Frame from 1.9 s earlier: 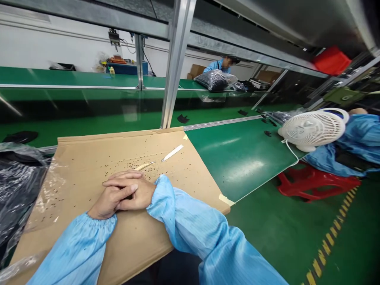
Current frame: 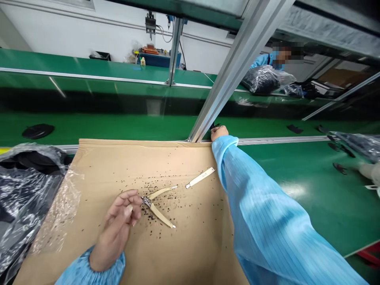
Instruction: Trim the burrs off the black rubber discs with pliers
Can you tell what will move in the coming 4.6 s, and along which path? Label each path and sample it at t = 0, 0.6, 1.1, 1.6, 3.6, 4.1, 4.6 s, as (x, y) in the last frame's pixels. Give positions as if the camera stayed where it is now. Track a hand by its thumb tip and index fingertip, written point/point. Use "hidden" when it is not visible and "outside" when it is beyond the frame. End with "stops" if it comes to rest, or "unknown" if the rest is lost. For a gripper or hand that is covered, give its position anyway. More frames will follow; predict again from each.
stack of black rubber discs: hidden (122, 214) (109, 203) (103, 209) hidden hidden (121, 206)
handful of round black discs: hidden hidden hidden hidden (31, 228) (48, 206) (175, 183)
loose pile of black rubber discs: hidden hidden hidden hidden (62, 225) (84, 214) (84, 214)
left hand: (127, 206)/(133, 192) (129, 205)/(133, 186) (122, 185)/(126, 178) (124, 187)/(128, 188) unknown

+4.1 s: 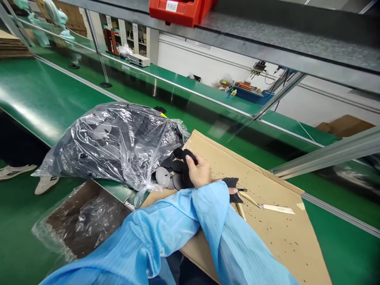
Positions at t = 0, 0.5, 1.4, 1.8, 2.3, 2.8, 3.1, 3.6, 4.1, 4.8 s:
stack of black rubber discs: hidden (227, 182) (235, 188) (234, 190) (237, 197) (236, 188) (237, 188) (235, 187) stops
handful of round black discs: (188, 157) (262, 198) hidden hidden hidden hidden hidden hidden hidden hidden
right hand: (186, 156)/(186, 155) (276, 201)/(260, 199) (244, 190)/(240, 183) (246, 189)/(237, 189) (247, 195)/(245, 209) (244, 198)/(238, 189) (243, 197)/(237, 190) (249, 192)/(237, 184) (251, 190)/(238, 183) (246, 196)/(245, 183)

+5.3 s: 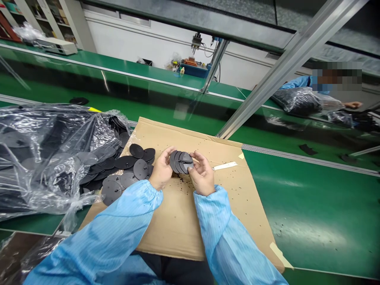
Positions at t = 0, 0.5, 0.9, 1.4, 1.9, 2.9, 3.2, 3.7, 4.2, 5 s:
cream-handled cutting pliers: hidden (192, 173) (192, 158) (185, 164) (184, 164) (195, 164) (192, 168) (182, 167) stops
stack of black rubber discs: (180, 162) (177, 159) (170, 155) (174, 155) (175, 156) (180, 166) (178, 162) (172, 157) (176, 160) (179, 163)
left hand: (180, 163)/(173, 147) (182, 161)/(176, 152) (172, 154)/(167, 152) (173, 157)/(173, 155) (173, 159)/(175, 156) (184, 163)/(176, 148) (188, 172)/(188, 160) (172, 165)/(174, 147) (172, 168)/(176, 150) (172, 168)/(178, 152)
right hand: (188, 166)/(194, 153) (192, 163)/(199, 153) (192, 164)/(192, 155) (182, 169)/(185, 159) (182, 168)/(184, 159) (190, 163)/(189, 158) (185, 166)/(184, 162) (183, 171)/(181, 160) (183, 172)/(181, 161) (188, 175)/(181, 167)

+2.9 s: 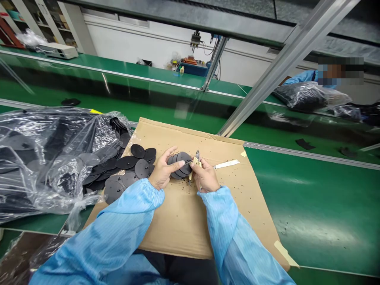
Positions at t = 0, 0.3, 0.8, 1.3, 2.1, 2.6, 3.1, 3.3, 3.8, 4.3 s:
cream-handled cutting pliers: (195, 162) (193, 167) (183, 166) (182, 166) (183, 167) (197, 163) (192, 165) (190, 166) (184, 169) (184, 169)
stack of black rubber discs: (180, 165) (178, 161) (173, 156) (176, 159) (178, 162) (174, 157) (180, 162) (183, 167) (176, 114) (149, 109)
left hand: (184, 162)/(176, 147) (189, 171)/(189, 158) (173, 164)/(174, 147) (173, 167)/(177, 149) (173, 168)/(179, 152) (180, 165)/(181, 159) (180, 171)/(185, 163) (179, 171)/(184, 163) (180, 163)/(181, 159) (181, 162)/(182, 160)
right hand: (191, 162)/(190, 157) (185, 165)/(185, 161) (184, 170)/(182, 159) (184, 171)/(182, 160) (189, 174)/(182, 167) (192, 165)/(194, 156) (189, 165)/(191, 155) (186, 166)/(189, 162) (182, 117)/(182, 118) (185, 154)/(189, 149)

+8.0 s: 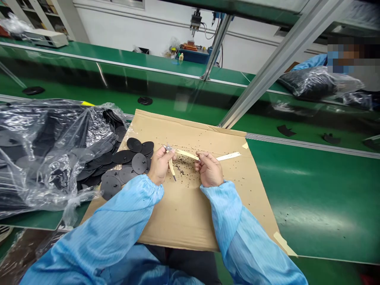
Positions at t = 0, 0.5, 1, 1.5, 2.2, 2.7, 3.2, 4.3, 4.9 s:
cream-handled cutting pliers: (176, 157) (175, 155) (180, 156) (180, 154) (179, 153) (178, 152) (179, 152) (182, 153) (183, 151)
left hand: (175, 149)/(173, 151) (175, 148)/(171, 148) (183, 152)/(180, 148) (185, 155)/(183, 154) (184, 154)/(181, 153) (184, 153)/(181, 152) (183, 153)/(180, 152) (181, 150)/(181, 156) (180, 152)/(184, 150)
right hand: (200, 154)/(197, 154) (193, 159)/(193, 153) (176, 174)/(188, 148) (180, 166)/(187, 153) (182, 166)/(183, 156) (182, 166)/(182, 157) (185, 165)/(182, 159) (197, 157)/(197, 148) (194, 156)/(189, 152)

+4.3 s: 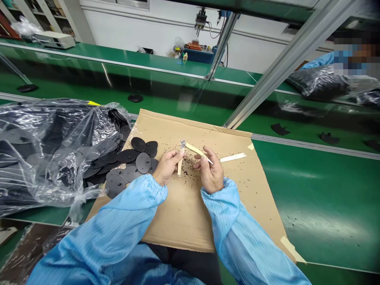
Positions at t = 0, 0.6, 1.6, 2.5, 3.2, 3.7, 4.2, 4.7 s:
left hand: (186, 150)/(185, 157) (185, 152)/(188, 151) (190, 159)/(189, 152) (190, 158)/(190, 153) (187, 155)/(191, 153) (182, 156)/(187, 152) (180, 156)/(187, 152) (179, 157)/(188, 152)
right hand: (202, 157)/(202, 148) (199, 157)/(193, 152) (188, 167)/(186, 153) (186, 166)/(184, 160) (186, 167)/(186, 155) (185, 169)/(186, 158) (185, 169)/(186, 155) (184, 169)/(186, 155)

